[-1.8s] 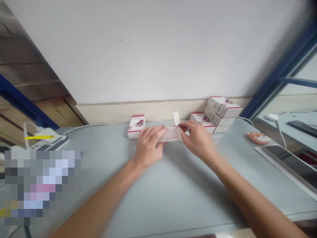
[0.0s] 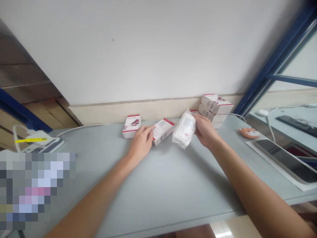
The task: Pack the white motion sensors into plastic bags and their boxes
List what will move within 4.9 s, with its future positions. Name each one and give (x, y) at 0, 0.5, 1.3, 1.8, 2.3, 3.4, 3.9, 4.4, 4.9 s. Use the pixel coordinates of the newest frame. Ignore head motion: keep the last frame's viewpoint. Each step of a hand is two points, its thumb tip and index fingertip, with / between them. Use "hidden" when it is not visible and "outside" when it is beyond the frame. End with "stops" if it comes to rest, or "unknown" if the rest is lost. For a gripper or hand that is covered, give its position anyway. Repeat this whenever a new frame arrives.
white motion sensor: (185, 130) (184, 131) (183, 132) (182, 133) (180, 134) (175, 135) (179, 139) (169, 144) (169, 143)
clear plastic bag: (185, 128) (184, 130) (183, 131) (182, 132) (180, 133) (177, 129) (181, 127) (185, 124) (186, 122)
left hand: (151, 131)/(155, 127) (152, 134)/(160, 122) (150, 139)/(169, 128) (156, 131)/(152, 145) (164, 142)/(157, 158) (171, 137)/(177, 138) (181, 154)/(183, 141) (179, 155)/(177, 144) (163, 137)/(176, 137)
right hand: (189, 117)/(191, 119) (187, 117)/(189, 120) (186, 119)/(188, 122) (186, 119)/(187, 122) (184, 119)/(186, 124) (186, 110)/(187, 119) (194, 108)/(194, 118) unknown

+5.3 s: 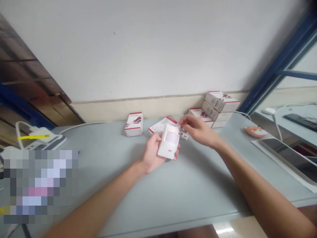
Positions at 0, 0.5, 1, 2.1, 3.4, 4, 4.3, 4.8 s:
white motion sensor: (169, 141) (168, 141) (171, 149) (172, 150) (165, 144) (164, 141) (164, 140) (166, 141)
left hand: (165, 137)/(177, 136) (164, 134)/(175, 138) (171, 133)/(179, 153) (170, 134)/(181, 150) (160, 135)/(174, 138) (159, 130)/(172, 135) (159, 130)/(171, 132) (161, 132)/(173, 136)
right hand: (184, 125)/(182, 127) (181, 121)/(187, 127) (235, 90)/(235, 99) (217, 90)/(221, 84) (183, 113)/(182, 116) (179, 127)/(175, 120) (190, 125)/(188, 118) (205, 113)/(200, 111)

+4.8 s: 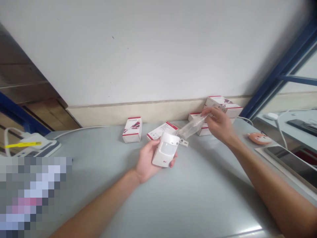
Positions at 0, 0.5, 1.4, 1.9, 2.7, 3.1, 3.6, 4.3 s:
white motion sensor: (166, 149) (170, 152) (169, 150) (167, 149) (171, 147) (168, 148) (172, 148) (173, 147)
clear plastic bag: (192, 126) (192, 129) (186, 130) (179, 126) (177, 125) (176, 125) (178, 127) (179, 129)
left hand: (160, 139)/(173, 144) (166, 142)/(177, 142) (164, 140)/(175, 144) (162, 138)/(174, 142) (168, 140)/(169, 135) (165, 140)/(169, 136) (171, 145)/(171, 140) (170, 145)/(170, 140)
right hand: (206, 119)/(202, 117) (205, 120)/(198, 119) (194, 128)/(192, 124) (182, 135)/(178, 126) (186, 131)/(184, 129) (177, 134)/(175, 133) (179, 134)/(177, 133) (185, 129)/(181, 123)

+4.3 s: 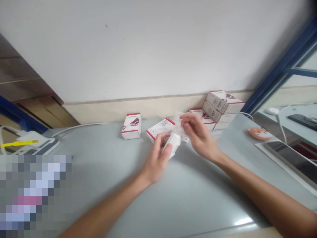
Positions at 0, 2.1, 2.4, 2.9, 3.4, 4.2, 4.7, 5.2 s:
white motion sensor: (172, 143) (176, 139) (177, 139) (179, 138) (179, 137) (160, 131) (159, 131) (152, 129)
clear plastic bag: (179, 126) (179, 120) (185, 126) (180, 135) (179, 137) (160, 131) (159, 131) (156, 129)
left hand: (170, 142)/(170, 137) (173, 143)/(171, 128) (174, 144)/(176, 136) (175, 146)/(177, 139) (179, 147)/(175, 136) (162, 130)/(162, 125) (164, 132)/(162, 124) (156, 127)/(156, 123)

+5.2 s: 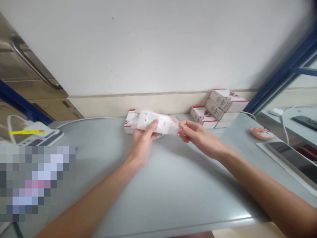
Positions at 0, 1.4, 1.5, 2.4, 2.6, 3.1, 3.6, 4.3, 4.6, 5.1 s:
white motion sensor: (154, 123) (160, 127) (161, 127) (164, 126) (163, 125) (169, 127) (176, 133) (172, 132) (171, 135) (175, 126)
clear plastic bag: (158, 124) (162, 127) (163, 128) (164, 126) (163, 124) (167, 127) (176, 133) (172, 132) (172, 134) (174, 127)
left hand: (159, 121)/(159, 118) (166, 125)/(163, 122) (166, 125)/(164, 121) (162, 122)/(164, 117) (164, 123)/(165, 115) (172, 130)/(171, 117) (172, 141)/(178, 129) (178, 140)/(173, 128) (178, 133)/(171, 128) (169, 137)/(173, 118)
right hand: (178, 125)/(182, 134) (168, 148)/(172, 114) (169, 145)/(170, 117) (180, 124)/(177, 119) (181, 122)/(181, 119) (185, 119)/(188, 126) (185, 122)/(187, 126) (185, 118)/(190, 127) (181, 123)/(187, 130) (187, 118)/(193, 129)

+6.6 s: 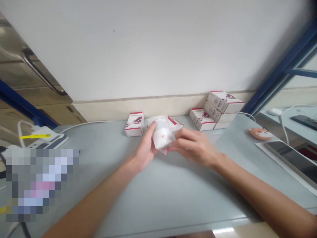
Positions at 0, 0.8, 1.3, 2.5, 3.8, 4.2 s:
white and red cardboard box: (174, 124) (174, 124) (165, 127) (161, 133) (167, 142) (167, 141)
white motion sensor: (161, 133) (173, 124) (194, 109) (174, 120) (164, 132) (164, 132)
clear plastic bag: (162, 135) (173, 124) (194, 109) (176, 119) (165, 131) (165, 130)
left hand: (159, 121)/(166, 128) (176, 132)/(174, 131) (165, 133)/(164, 120) (162, 142)/(161, 131) (166, 143)/(152, 130) (166, 145)/(153, 134)
right hand: (174, 146)/(172, 150) (172, 140)/(175, 110) (184, 123)/(192, 99) (179, 128)/(171, 123) (181, 137)/(180, 131) (184, 133)/(181, 132)

